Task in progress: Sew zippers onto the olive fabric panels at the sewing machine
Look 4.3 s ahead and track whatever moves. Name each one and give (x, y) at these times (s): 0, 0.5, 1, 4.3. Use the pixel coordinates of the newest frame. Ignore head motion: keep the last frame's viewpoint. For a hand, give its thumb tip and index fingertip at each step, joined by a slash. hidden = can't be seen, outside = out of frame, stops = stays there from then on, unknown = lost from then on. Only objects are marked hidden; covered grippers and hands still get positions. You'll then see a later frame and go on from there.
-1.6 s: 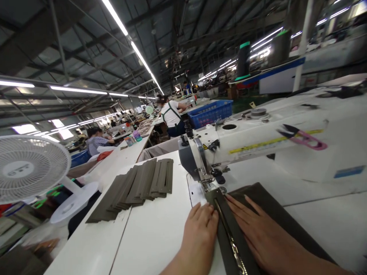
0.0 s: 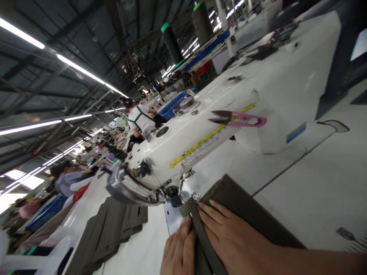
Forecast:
olive fabric panel with gold zipper: (241, 225) (229, 225) (215, 210) (212, 198)
olive slotted zipper facing strip: (202, 243) (204, 242) (198, 227) (190, 209)
left hand: (190, 248)/(197, 230) (187, 241)/(192, 231) (183, 225)/(190, 219) (185, 225)/(186, 215)
right hand: (202, 252)/(191, 222) (211, 242)/(181, 232) (208, 230)/(183, 222) (194, 232)/(187, 229)

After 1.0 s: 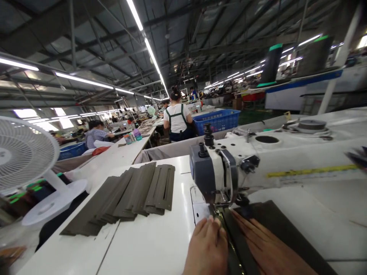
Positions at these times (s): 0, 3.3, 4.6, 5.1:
olive fabric panel with gold zipper: (272, 241) (271, 226) (264, 226) (270, 231)
olive slotted zipper facing strip: (233, 244) (230, 224) (237, 236) (237, 241)
left hand: (222, 232)/(227, 232) (218, 234)/(223, 225) (230, 239)/(234, 238) (224, 248)/(231, 236)
right hand: (250, 255)/(223, 230) (242, 248)/(230, 240) (232, 206)/(233, 214) (251, 260)/(230, 240)

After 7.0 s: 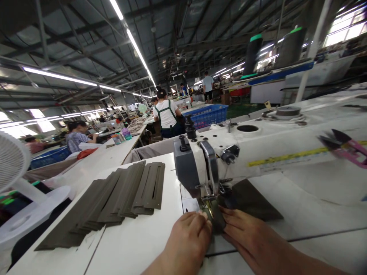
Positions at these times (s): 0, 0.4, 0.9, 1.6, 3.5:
olive fabric panel with gold zipper: (244, 202) (247, 197) (241, 197) (241, 195) (280, 238)
olive slotted zipper facing strip: (212, 208) (212, 204) (211, 206) (210, 204) (218, 219)
left hand: (213, 227)/(214, 227) (207, 217)/(211, 218) (205, 212)/(205, 218) (203, 211)/(204, 215) (209, 224)/(228, 232)
right hand: (228, 232)/(208, 230) (224, 223)/(209, 223) (228, 219)/(214, 221) (227, 216)/(213, 216) unknown

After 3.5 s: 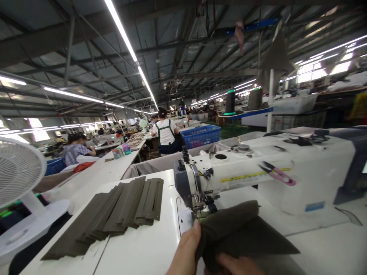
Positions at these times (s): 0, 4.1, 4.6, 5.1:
olive fabric panel with gold zipper: (244, 233) (246, 249) (246, 250) (241, 243)
olive slotted zipper facing strip: (205, 222) (227, 211) (227, 213) (227, 209)
left hand: (198, 223)/(213, 233) (198, 225)/(199, 229) (198, 226)/(200, 229) (195, 222)/(200, 224)

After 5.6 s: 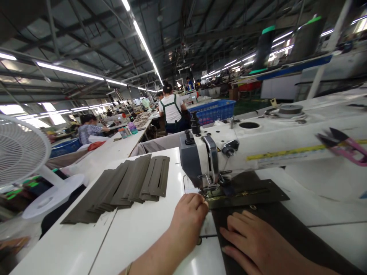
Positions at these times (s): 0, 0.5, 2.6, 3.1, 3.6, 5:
olive fabric panel with gold zipper: (264, 225) (259, 215) (255, 219) (252, 240) (239, 250) (253, 249)
olive slotted zipper facing strip: (245, 194) (245, 190) (242, 192) (236, 240) (234, 238) (222, 249)
left hand: (208, 212)/(211, 208) (207, 204)/(208, 206) (204, 218)/(211, 217) (205, 274)/(208, 265) outside/(235, 273) (206, 232)/(210, 233)
right hand: (228, 232)/(222, 234) (219, 205)/(208, 202) (261, 258)/(241, 240) outside/(241, 259) (260, 230)/(238, 232) (255, 219)/(241, 201)

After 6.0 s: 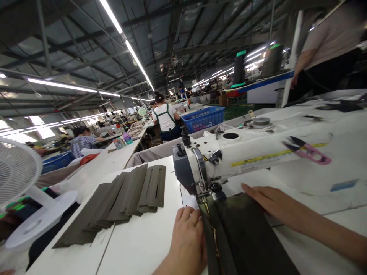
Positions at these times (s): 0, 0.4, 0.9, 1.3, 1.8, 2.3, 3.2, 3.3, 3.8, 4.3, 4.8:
olive fabric panel with gold zipper: (247, 237) (251, 240) (249, 242) (252, 245) (250, 240) (246, 232) (255, 237) (254, 236) (251, 224) (246, 221) (243, 217)
olive slotted zipper facing strip: (217, 241) (222, 246) (223, 249) (226, 251) (222, 242) (222, 243) (222, 247) (222, 245) (219, 232) (215, 225) (212, 224)
left hand: (205, 235)/(208, 232) (205, 235)/(209, 234) (204, 230)/(213, 221) (207, 229)/(214, 226) (205, 230)/(213, 223) (207, 234)/(213, 222) (222, 252)/(222, 240) (222, 250)/(221, 239) (217, 236)/(216, 226) (211, 225)/(213, 218) (210, 222)/(212, 215)
right hand: (243, 186)/(254, 204) (241, 189)/(238, 192) (221, 222)/(207, 209) (222, 221)/(206, 209) (220, 219)/(207, 207) (229, 238)/(223, 241) unknown

